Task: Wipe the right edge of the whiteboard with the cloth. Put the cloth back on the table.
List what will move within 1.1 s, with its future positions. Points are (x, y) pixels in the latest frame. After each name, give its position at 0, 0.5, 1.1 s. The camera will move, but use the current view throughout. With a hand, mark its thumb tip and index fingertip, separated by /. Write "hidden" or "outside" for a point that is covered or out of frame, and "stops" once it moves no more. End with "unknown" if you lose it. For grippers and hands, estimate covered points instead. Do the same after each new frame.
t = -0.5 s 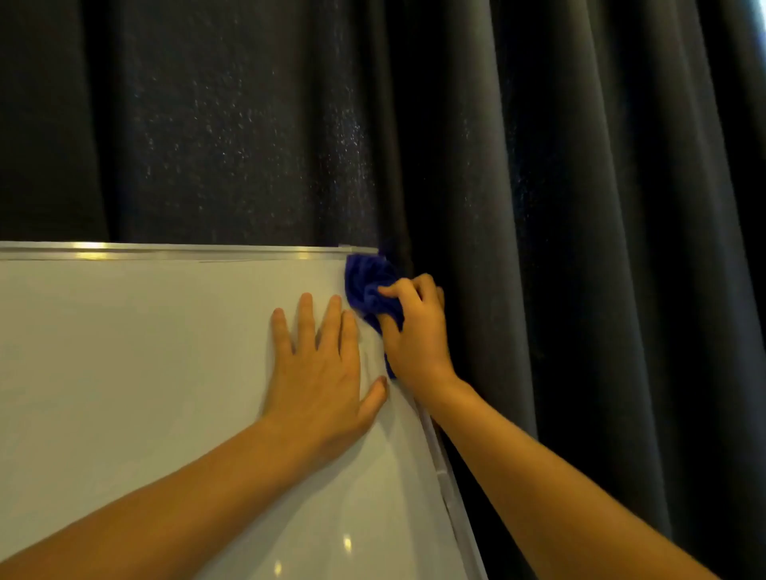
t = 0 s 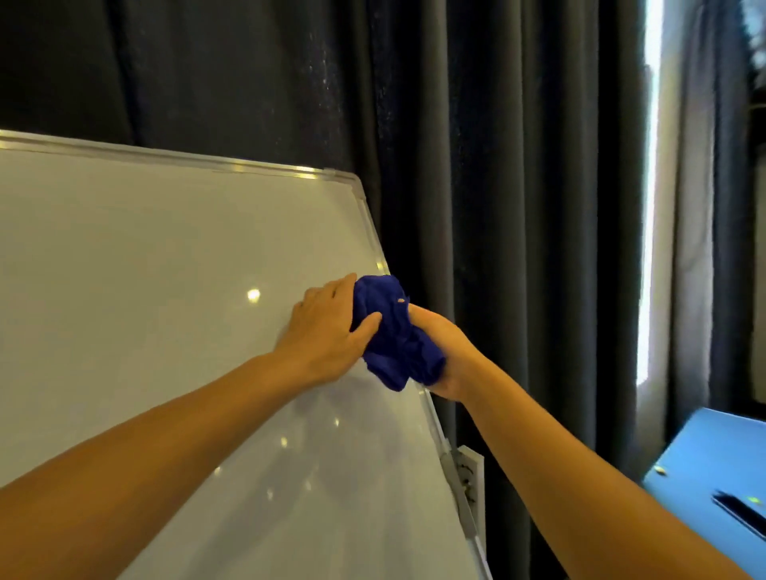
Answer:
blue cloth: (393, 334) outside outside
left hand: (375, 309)/(361, 287) outside outside
right hand: (392, 309)/(374, 315) outside outside

